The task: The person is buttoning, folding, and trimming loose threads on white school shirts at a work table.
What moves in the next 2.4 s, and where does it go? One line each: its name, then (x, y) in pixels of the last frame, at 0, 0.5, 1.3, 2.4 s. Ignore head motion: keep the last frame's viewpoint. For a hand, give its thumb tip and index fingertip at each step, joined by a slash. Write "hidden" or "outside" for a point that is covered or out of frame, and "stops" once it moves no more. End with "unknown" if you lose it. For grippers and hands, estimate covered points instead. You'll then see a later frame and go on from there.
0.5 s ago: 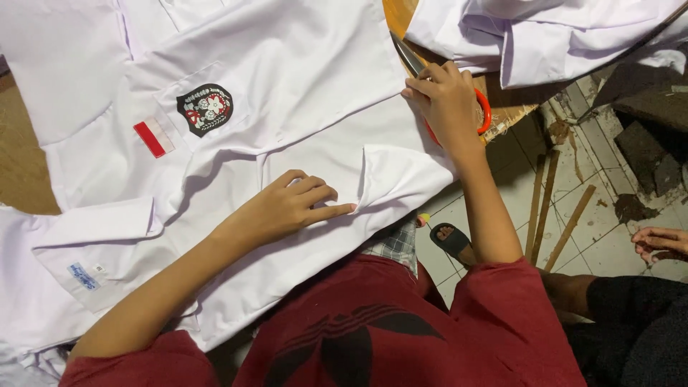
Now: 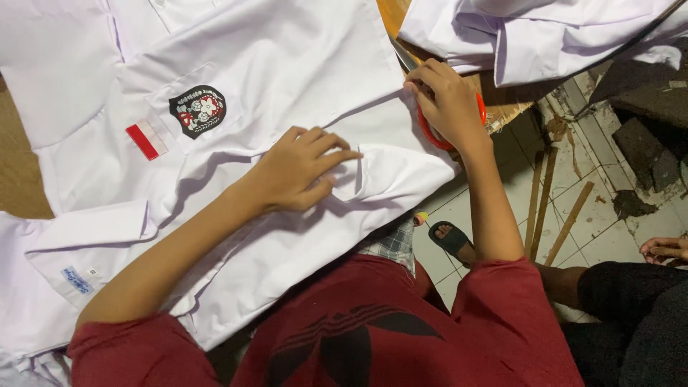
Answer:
left hand: (336, 180)/(359, 156) (394, 94)/(394, 82) (390, 93)/(386, 88) (389, 72)/(381, 77)
right hand: (409, 84)/(409, 86) (414, 92)/(407, 84) (400, 85)/(406, 88) (428, 81)/(431, 80)

